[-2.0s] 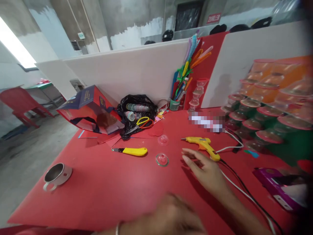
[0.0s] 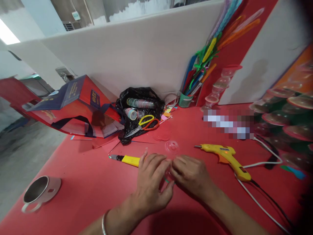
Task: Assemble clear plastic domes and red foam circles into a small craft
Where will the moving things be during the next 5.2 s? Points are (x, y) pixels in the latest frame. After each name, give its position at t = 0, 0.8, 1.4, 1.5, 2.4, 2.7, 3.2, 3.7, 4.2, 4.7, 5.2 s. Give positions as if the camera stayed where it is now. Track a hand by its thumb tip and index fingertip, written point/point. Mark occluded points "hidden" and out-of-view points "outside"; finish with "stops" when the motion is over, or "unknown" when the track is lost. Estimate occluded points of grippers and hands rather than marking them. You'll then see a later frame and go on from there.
left hand: (169, 179)/(172, 165) (170, 181)/(180, 175) (168, 181)/(178, 180) (168, 181)/(178, 178) (175, 178)/(169, 171) (175, 187)/(177, 170) (158, 172)/(166, 160) (153, 178)/(153, 161) (190, 211)/(187, 184) (182, 202)/(183, 180) (183, 204)/(184, 180)
right hand: (172, 163)/(176, 173) (173, 164)/(167, 151) (169, 168)/(160, 157) (170, 167)/(161, 157) (187, 158)/(183, 149) (190, 155)/(186, 148) (185, 157)/(180, 149) (163, 156)/(155, 146) (154, 158)/(151, 145) (150, 159)/(149, 143) (149, 162)/(150, 145)

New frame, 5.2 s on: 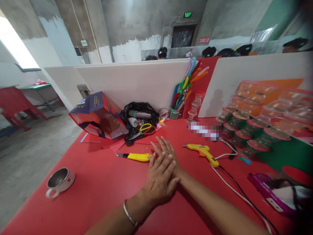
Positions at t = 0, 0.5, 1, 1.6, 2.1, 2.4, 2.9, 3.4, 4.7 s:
clear plastic dome piece with red foam base: hidden (174, 180) (172, 173) (170, 171) (169, 171) stops
left hand: (176, 178)/(176, 162) (177, 180)/(175, 165) (179, 176)/(173, 167) (178, 178)/(172, 163) (177, 176)/(172, 163) (173, 174)/(172, 164) (173, 170)/(173, 162) (172, 170)/(173, 161) (171, 167)/(170, 162)
right hand: (151, 156)/(151, 144) (173, 147)/(169, 146) (182, 160)/(178, 156) (169, 177)/(170, 160) (170, 176)/(171, 161) (168, 178)/(172, 158) (171, 177)/(172, 159) (171, 175)/(173, 160) (173, 175)/(174, 158)

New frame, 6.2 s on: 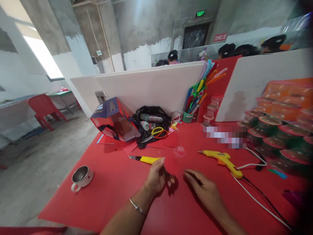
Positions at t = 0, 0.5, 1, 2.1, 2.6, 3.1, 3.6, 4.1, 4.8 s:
clear plastic dome piece with red foam base: (169, 167) (166, 162) (152, 150) (154, 152) (162, 150) (164, 154) (167, 154) stops
left hand: (165, 158)/(169, 165) (159, 156)/(167, 161) (150, 149)/(153, 151) (151, 148)/(152, 153) (158, 146)/(161, 151) (160, 149)/(162, 156) (162, 149)/(164, 154) stops

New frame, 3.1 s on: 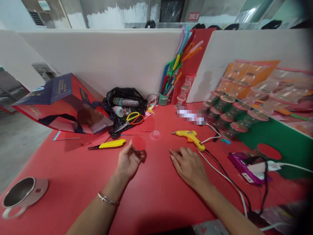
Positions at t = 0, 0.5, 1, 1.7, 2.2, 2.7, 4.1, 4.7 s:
right hand: (172, 155)/(170, 151) (171, 154)/(169, 149) (172, 153)/(170, 151) (168, 154)/(165, 148) (166, 152)/(164, 148) stops

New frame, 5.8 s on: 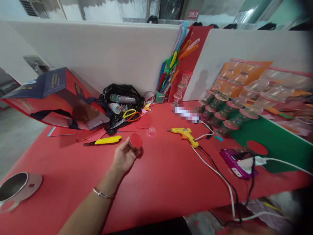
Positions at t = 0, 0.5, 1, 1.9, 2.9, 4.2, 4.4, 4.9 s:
clear plastic dome piece with red foam base: (135, 141) (134, 141) (134, 142) (132, 139) (134, 139) (131, 141) (125, 131) (130, 142)
left hand: (131, 138)/(131, 141) (130, 137)/(131, 141) (129, 137)/(129, 141) (127, 136)/(128, 140) (130, 135)/(130, 139) (127, 137)/(127, 143) (119, 129)/(119, 136) (125, 137)/(125, 143)

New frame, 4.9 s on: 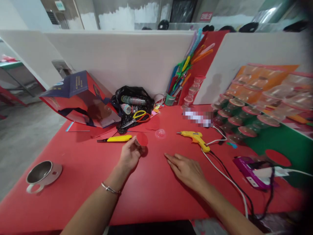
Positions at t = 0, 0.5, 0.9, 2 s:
right hand: (169, 159)/(165, 154) (167, 157)/(164, 153) (167, 157)/(164, 153) (156, 153)/(153, 149)

